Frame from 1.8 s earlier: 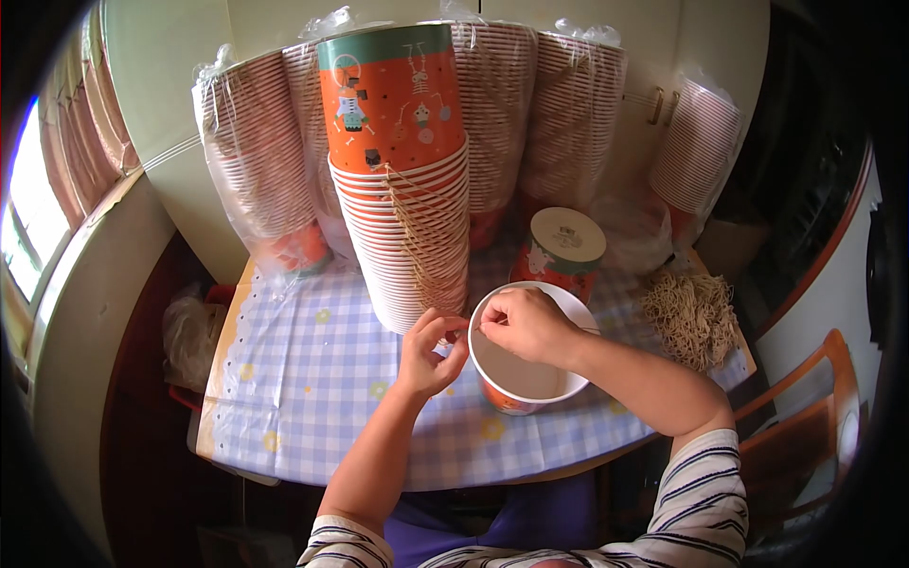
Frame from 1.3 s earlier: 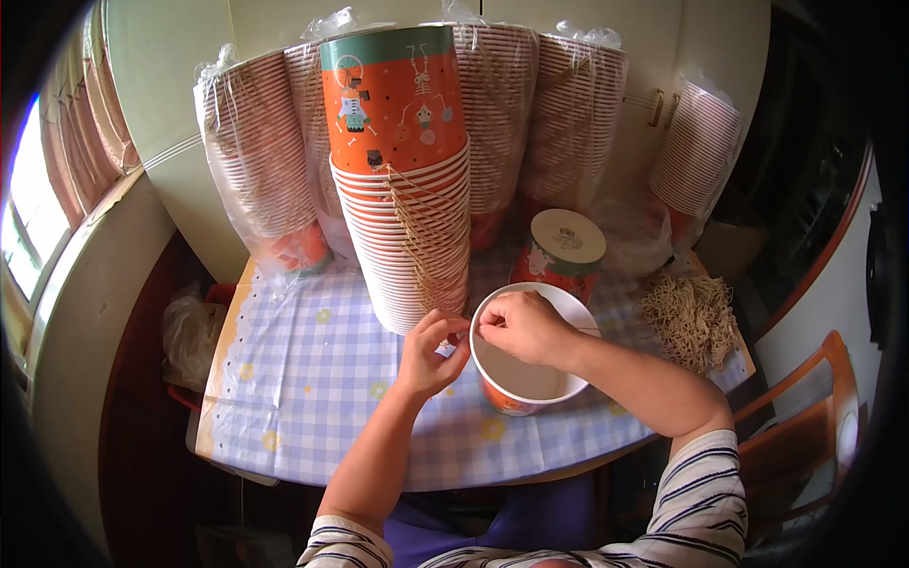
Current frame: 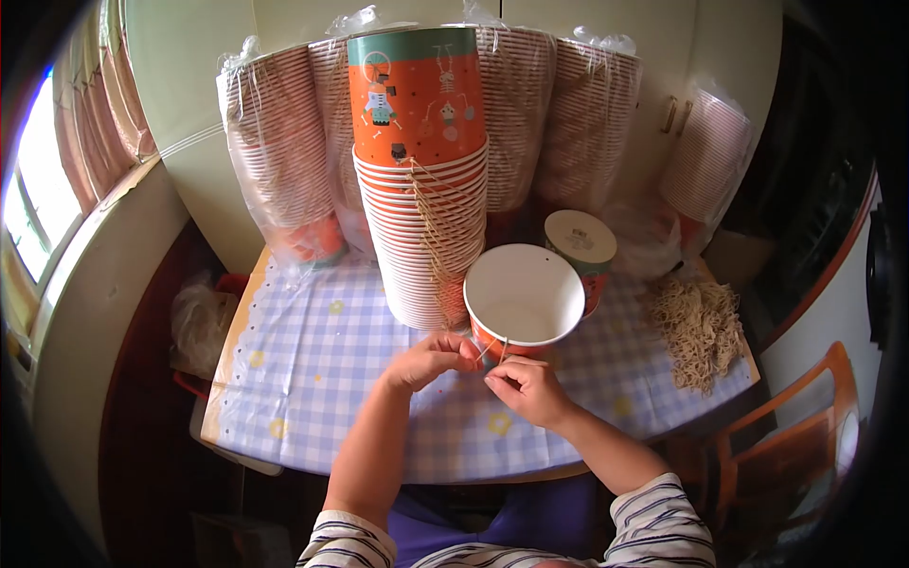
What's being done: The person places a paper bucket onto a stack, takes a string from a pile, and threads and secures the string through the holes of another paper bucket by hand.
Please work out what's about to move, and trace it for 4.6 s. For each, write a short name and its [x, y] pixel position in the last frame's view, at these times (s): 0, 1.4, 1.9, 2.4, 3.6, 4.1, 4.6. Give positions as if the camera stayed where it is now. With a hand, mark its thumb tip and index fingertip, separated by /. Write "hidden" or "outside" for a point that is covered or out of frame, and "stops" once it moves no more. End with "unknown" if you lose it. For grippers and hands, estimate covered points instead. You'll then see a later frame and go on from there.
piece of tan twine: [503, 354] [513, 370] [479, 343] [487, 361] [494, 345] stops
left hand: [470, 369]/[470, 367] [447, 356]/[453, 363] [457, 360]/[458, 367] [485, 371]/[484, 372] [481, 369]/[480, 349] [484, 360]/[489, 333] [492, 356]/[487, 349]
right hand: [490, 382]/[491, 380] [600, 378]/[570, 363] [588, 388]/[583, 375] [492, 370]/[497, 368] [501, 373]/[504, 369] [497, 375]/[501, 371] [502, 368]/[510, 366]

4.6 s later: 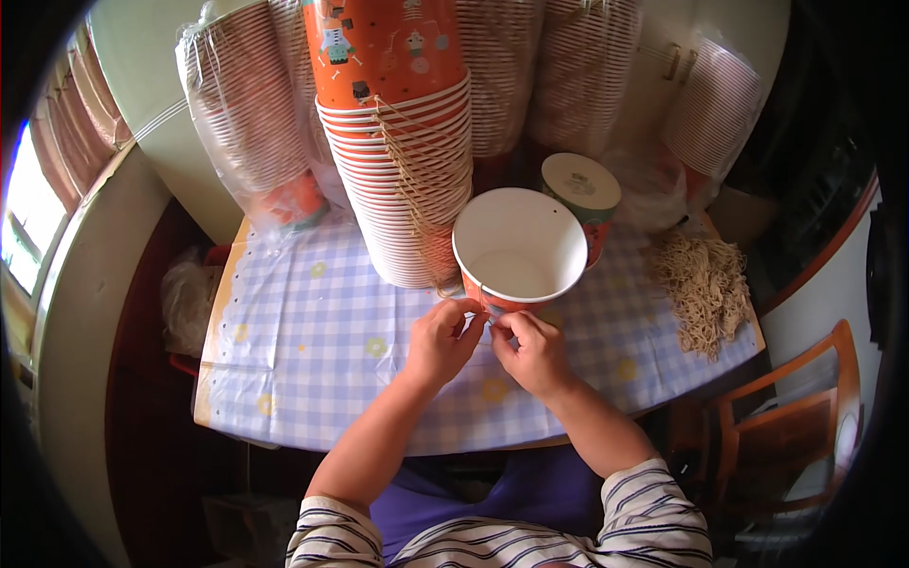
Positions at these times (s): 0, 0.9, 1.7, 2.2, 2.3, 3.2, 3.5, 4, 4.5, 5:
left hand: [483, 317]/[478, 309] [483, 319]/[479, 316] [464, 313]/[460, 316] [467, 309]/[465, 317] [468, 310]/[466, 318] [474, 314]/[465, 302] [475, 314]/[472, 303] [469, 315]/[471, 308] [469, 315]/[467, 311] [467, 315]/[463, 312]
right hand: [495, 331]/[503, 328] [496, 320]/[501, 315] [474, 308]/[473, 306] [480, 305]/[470, 305] [481, 305]/[471, 306] [486, 305]/[475, 304] [490, 304]/[479, 305] [489, 305]/[477, 306] [488, 301]/[472, 303] [490, 302]/[481, 306]

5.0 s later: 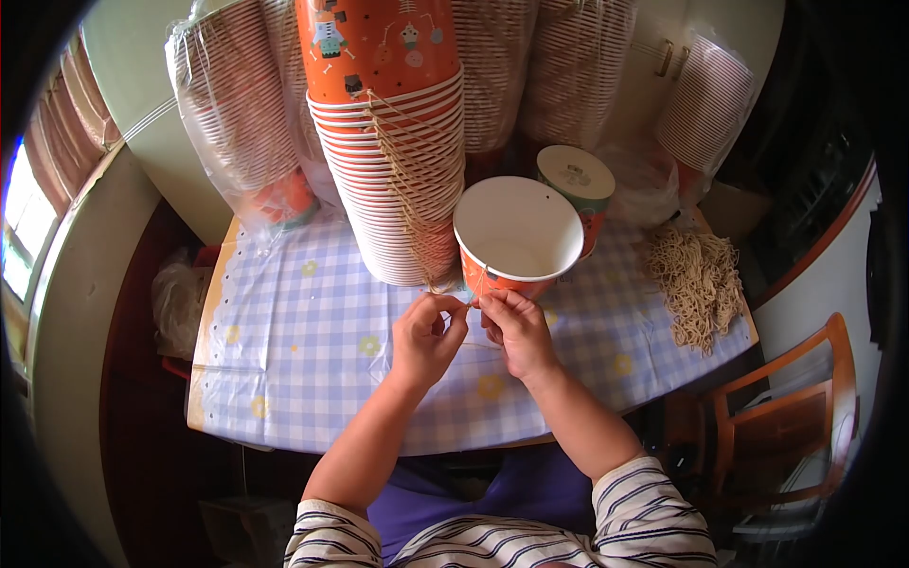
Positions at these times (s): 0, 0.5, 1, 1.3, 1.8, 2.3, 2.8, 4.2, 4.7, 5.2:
orange paper bucket with white inside: [517, 239] [517, 238] [517, 238] [518, 237] [518, 237] [518, 238] [519, 237] [528, 239] [534, 234] [536, 234]
piece of tan twine: [474, 302] [472, 302] [478, 301] [480, 300] [475, 342] [472, 322] [486, 330] [502, 363] [513, 363] [516, 364]
left hand: [461, 312]/[457, 309] [452, 304]/[452, 305] [448, 303]/[450, 303] [451, 305]/[454, 309] [454, 304]/[462, 309] [471, 323]/[471, 333] [478, 352]/[478, 359] [525, 290]/[540, 277] [542, 284]/[552, 274] [545, 285]/[568, 262]
right hand: [484, 298]/[475, 302] [482, 303]/[480, 309] [487, 298]/[488, 306] [495, 295]/[493, 301] [495, 295]/[490, 302] [474, 313]/[471, 315] [482, 305]/[479, 309] [547, 291]/[542, 298] stops

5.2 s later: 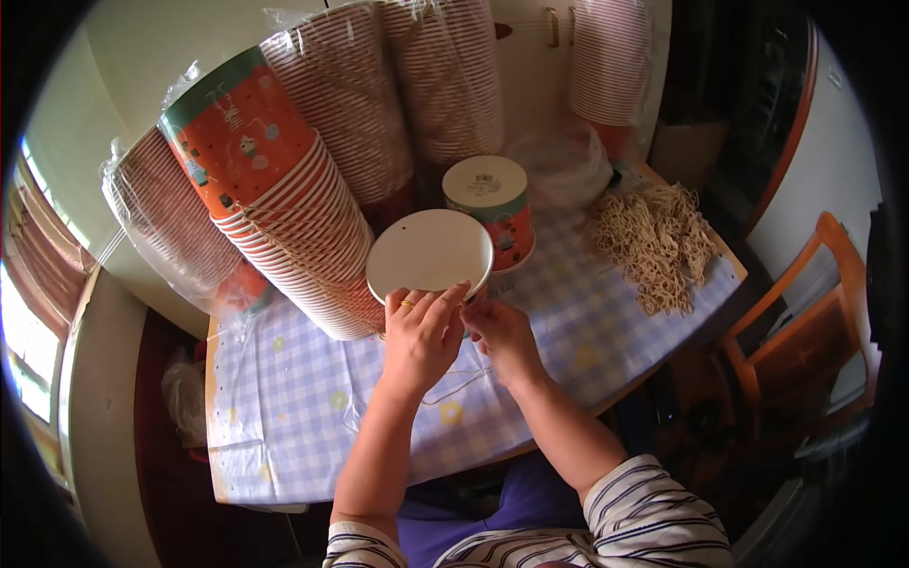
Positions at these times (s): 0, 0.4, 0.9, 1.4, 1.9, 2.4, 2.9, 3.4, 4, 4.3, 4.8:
piece of tan twine: [450, 390] [450, 389] [450, 390] [449, 389] [448, 389] [448, 390] [446, 390] [448, 390] [459, 314] [467, 320] [495, 299]
left hand: [454, 310]/[463, 284] [456, 310]/[463, 289] [455, 308]/[461, 292] [449, 313]/[457, 289] [446, 313]/[455, 284] [453, 316]/[457, 288] [455, 313]/[457, 290] [452, 312]/[454, 288] [448, 366]/[441, 354] [483, 375]/[474, 338] [457, 393]/[469, 395]
right hand: [463, 310]/[464, 318] [465, 312]/[467, 319] [463, 317]/[462, 319] [466, 316]/[465, 323] [480, 313]/[478, 316] [472, 314]/[472, 317] [467, 317]/[466, 322] [469, 318]/[467, 321] [462, 323]/[457, 332] [479, 322]/[473, 334] [535, 287]/[522, 302]

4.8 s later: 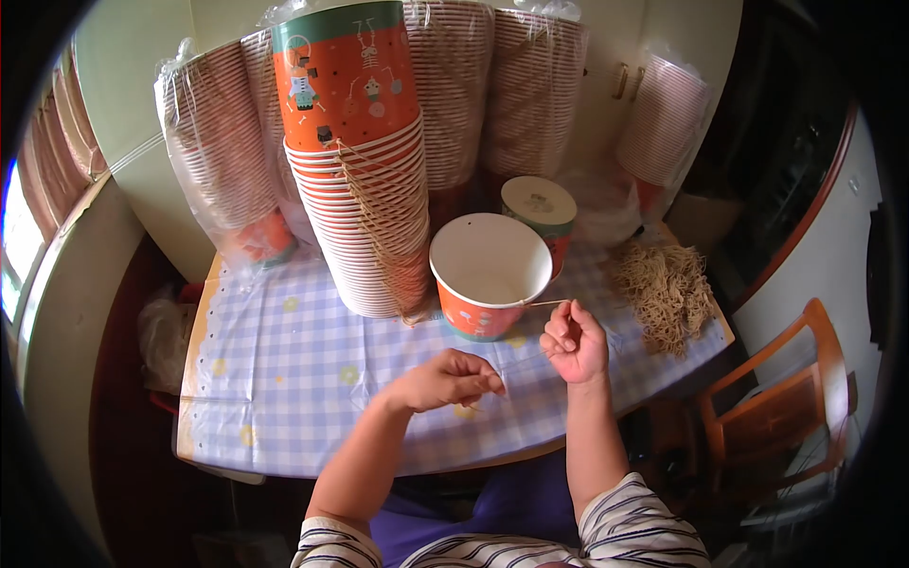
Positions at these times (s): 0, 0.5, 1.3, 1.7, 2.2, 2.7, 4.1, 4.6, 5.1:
orange paper bucket with white inside: [489, 275] [516, 286] stops
piece of tan twine: [545, 304] [540, 353] [467, 350] [466, 353] [463, 371] [462, 358] [467, 363] stops
left hand: [495, 384]/[501, 389] [452, 337]/[458, 358] [452, 332]/[463, 359] [450, 356]/[454, 367] [459, 368]/[458, 376] [457, 359]/[461, 366] [459, 367]/[458, 364] [466, 370]/[466, 369] unknown
right hand: [578, 302]/[567, 313] [603, 308]/[604, 302] [471, 356]/[476, 348] [478, 348]/[481, 344] [463, 374]/[463, 332] [469, 363]/[468, 353] [470, 366]/[474, 359] [479, 369]/[482, 366] [480, 372]/[481, 360]

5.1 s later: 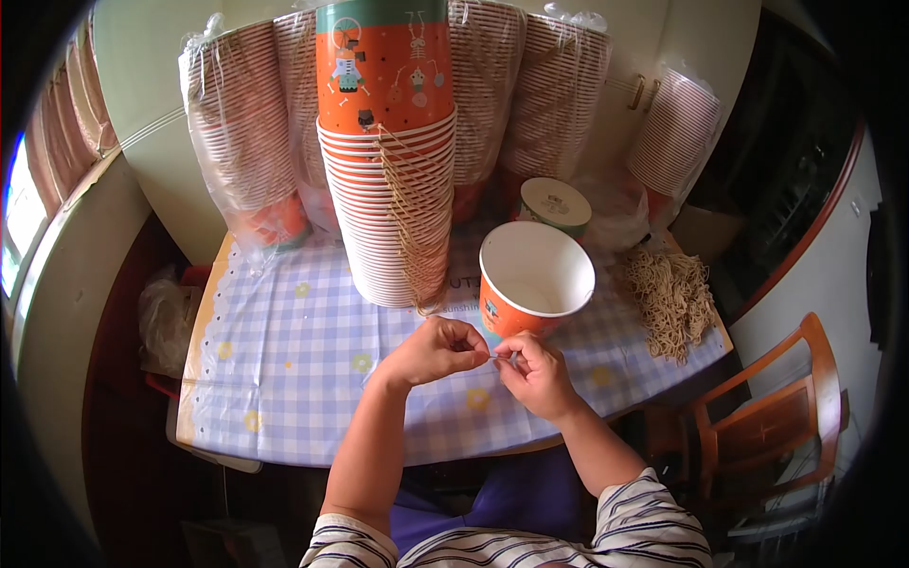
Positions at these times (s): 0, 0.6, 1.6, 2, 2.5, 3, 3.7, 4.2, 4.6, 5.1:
orange paper bucket with white inside: [534, 280] [534, 280] [530, 285] [533, 288] [548, 302] [547, 300] [547, 300] [547, 299] [535, 298] [515, 297]
piece of tan twine: [493, 356] [494, 356] [567, 306] [574, 322] [508, 292] [504, 279] [499, 280] [502, 287] [508, 332] [475, 335]
right hand: [499, 362]/[501, 351] [500, 360]/[504, 354] [508, 241]/[505, 241] [506, 245]/[501, 243] [521, 295]/[521, 293] [517, 282]/[514, 281] [513, 283]/[509, 283] [514, 289]/[507, 282] [525, 355]/[515, 330] [524, 335]/[515, 322]

